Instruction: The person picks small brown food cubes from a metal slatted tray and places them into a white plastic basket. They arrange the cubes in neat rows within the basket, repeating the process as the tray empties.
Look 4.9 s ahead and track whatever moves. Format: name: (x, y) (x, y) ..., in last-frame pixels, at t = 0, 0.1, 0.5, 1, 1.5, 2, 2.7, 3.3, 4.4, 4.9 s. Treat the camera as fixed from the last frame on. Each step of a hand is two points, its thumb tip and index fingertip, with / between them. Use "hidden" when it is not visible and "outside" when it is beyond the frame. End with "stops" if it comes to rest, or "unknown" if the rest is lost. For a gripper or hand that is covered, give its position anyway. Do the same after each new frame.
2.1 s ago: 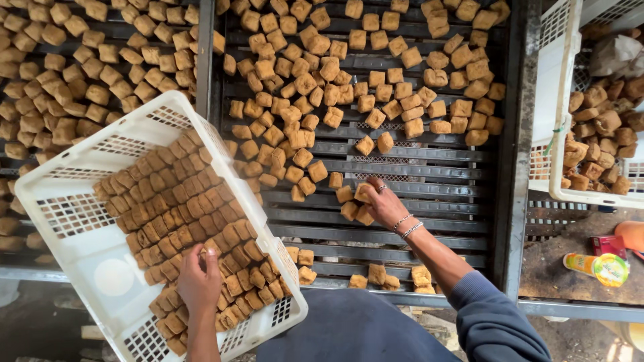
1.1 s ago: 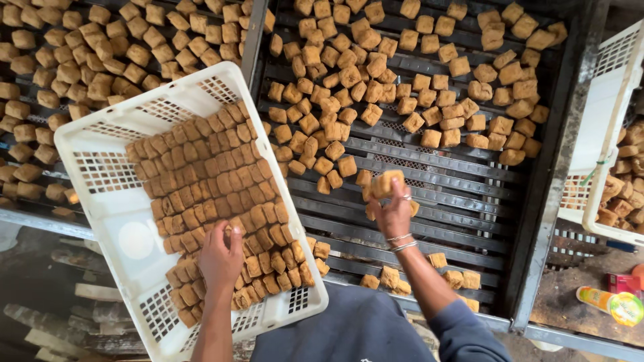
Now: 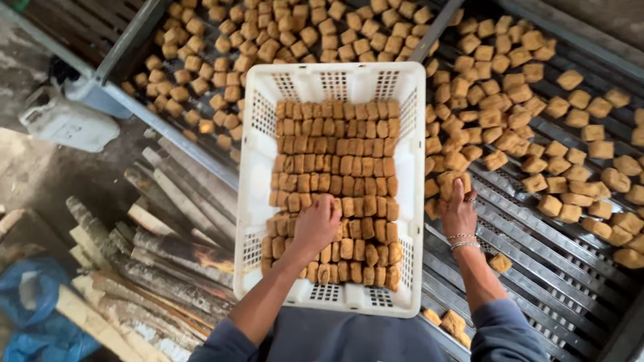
white plastic basket with rows of cubes: (332, 187) (334, 193) (338, 185) (338, 182) (345, 175) (317, 177) (322, 173) (323, 177) (323, 175) (333, 188)
bunch of brown fried cubes: (454, 184) (458, 187) (368, 150) (293, 191) (299, 189) hidden hidden hidden hidden hidden
bunch of brown fried cubes: hidden hidden hidden hidden hidden hidden (482, 260) (481, 231) (440, 174) (458, 171)
left hand: (339, 207)/(335, 200) (339, 217)/(336, 212) (353, 236)/(342, 210) (310, 212)/(308, 214) (301, 161)/(303, 173) (291, 189)/(279, 185) (276, 191)/(275, 185) (278, 187)/(276, 179) stops
right hand: (443, 204)/(463, 183) (446, 198)/(471, 177) (356, 181)/(356, 157) (301, 205)/(321, 202) (289, 202)/(295, 195) (457, 199)/(455, 183) (474, 267)/(490, 258) (465, 230)/(490, 223) (427, 192)/(448, 179) (435, 175)/(470, 161)

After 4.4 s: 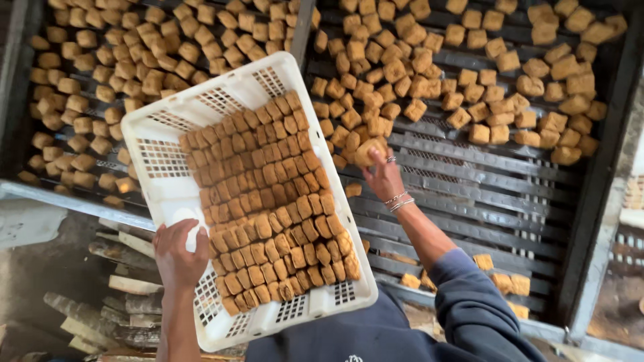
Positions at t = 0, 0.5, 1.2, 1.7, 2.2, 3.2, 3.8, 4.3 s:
white plastic basket with rows of cubes: (250, 201) (262, 212) (266, 213) (259, 207) (250, 198) (242, 189) (245, 186) (254, 194)
bunch of brown fried cubes: (370, 152) (377, 148) (294, 190) (277, 193) hidden hidden hidden hidden
left hand: (203, 232)/(199, 226) (203, 230)/(200, 222) (277, 187)/(283, 204) (273, 207)/(270, 193) (274, 206)/(264, 203) (276, 201)/(266, 193) (278, 207)/(265, 199) (283, 208)/(269, 201)
right hand: (366, 172)/(377, 154) (359, 159)/(382, 136) (302, 198)/(291, 191) (280, 202)/(279, 201) (323, 55)/(326, 29) (315, 170)/(289, 140) (408, 212)/(408, 195) (506, 232)/(521, 223)

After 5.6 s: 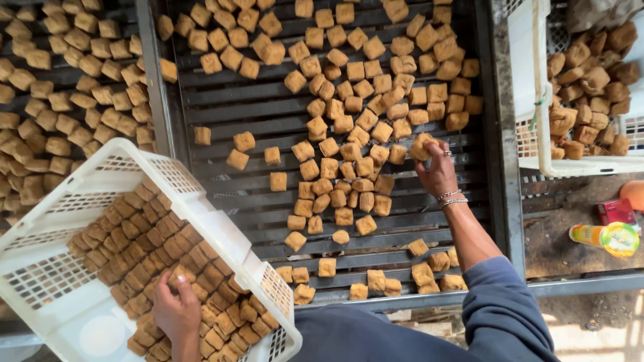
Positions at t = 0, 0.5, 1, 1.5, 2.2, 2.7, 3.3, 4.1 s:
white plastic basket with rows of cubes: (151, 269) (138, 273) (137, 290) (152, 307) (172, 287) (156, 306) (124, 324) (125, 300)
bunch of brown fried cubes: (424, 147) (408, 140) (381, 147) (291, 148) (135, 303) (123, 324) hidden hidden
bunch of brown fried cubes: hidden hidden hidden hidden hidden hidden (363, 230) (382, 203)
left hand: (181, 278)/(168, 273) (177, 279)/(162, 275) (166, 287)/(150, 282) (125, 334)/(122, 326) (99, 305)/(131, 312) (117, 325)/(126, 317) (251, 302)/(222, 273) (254, 297)/(227, 265)
right hand: (415, 162)/(423, 145) (401, 162)/(415, 136) (379, 171)/(390, 141) (278, 187)/(310, 135) (159, 298)/(146, 296) (128, 335)/(113, 328) (358, 239)/(364, 228) (373, 209)/(389, 198)

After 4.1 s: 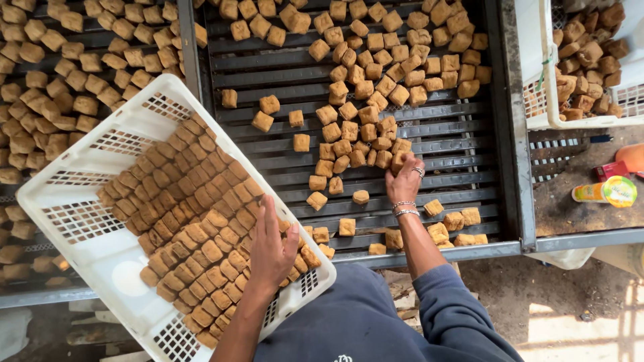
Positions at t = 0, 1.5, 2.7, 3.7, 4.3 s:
white plastic basket with rows of cubes: (178, 221) (174, 227) (183, 235) (207, 230) (214, 227)
bunch of brown fried cubes: (401, 162) (394, 114) (399, 112) (181, 148) (206, 192)
left hand: (294, 228)/(268, 198) (294, 229)/(268, 201) (298, 224)/(271, 196) (237, 189)/(244, 199) (201, 207)/(206, 204)
right hand: (393, 168)/(409, 156) (389, 140)/(406, 109) (383, 126)/(413, 99) (203, 168)/(169, 142) (228, 188)/(209, 191)

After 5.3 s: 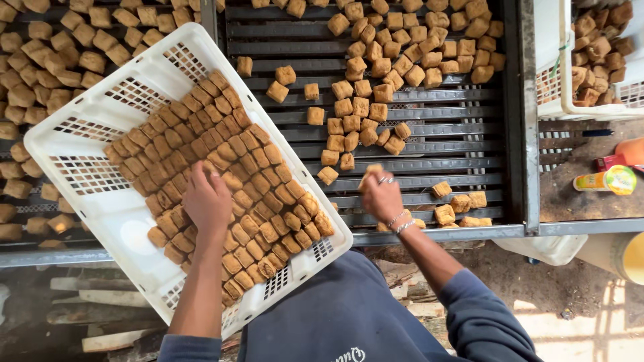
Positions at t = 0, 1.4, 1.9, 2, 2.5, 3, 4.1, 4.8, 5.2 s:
white plastic basket with rows of cubes: (189, 183) (192, 181) (191, 184) (189, 181) (205, 189) (217, 191) (215, 195) (222, 188) (235, 194)
bunch of brown fried cubes: (371, 177) (324, 171) (412, 111) (404, 119) (406, 85) (143, 180) hidden hidden hidden
brown fried cube: hidden hidden hidden hidden hidden hidden hidden (330, 96) (143, 189)
left hand: (213, 174)/(199, 161) (212, 173)/(199, 160) (214, 171)/(201, 159) (214, 169)/(201, 156) (194, 171)/(185, 162) (105, 179)/(104, 175) (143, 181)/(157, 202) (164, 207)/(159, 202) (206, 199)/(169, 195)
right hand: (368, 192)/(368, 182) (320, 188)/(322, 167) (400, 125)/(417, 104) (398, 135)/(410, 110) (388, 108)/(418, 74) (181, 175)/(129, 182) (187, 123)/(175, 123) (334, 106)/(336, 90) (149, 192)/(135, 184)

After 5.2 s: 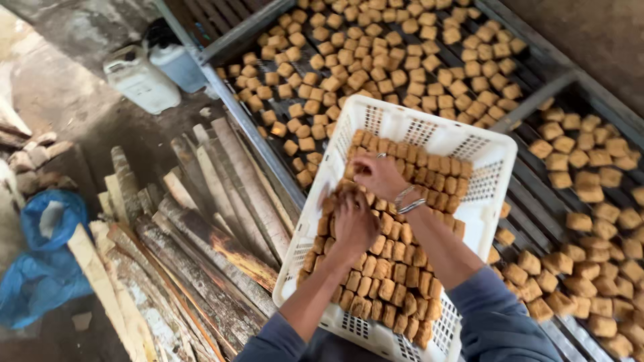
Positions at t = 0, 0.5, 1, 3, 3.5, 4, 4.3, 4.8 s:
white plastic basket with rows of cubes: (394, 233) (396, 234) (370, 206) hidden hidden (352, 198) (359, 189) (346, 194)
left hand: (374, 215)/(357, 188) (373, 214)/(356, 189) (386, 197)/(370, 199) unknown
right hand: (354, 177)/(351, 163) (342, 179)/(347, 175) (577, 277)/(573, 266) outside (564, 297)/(586, 288) outside (599, 329)/(641, 323) outside

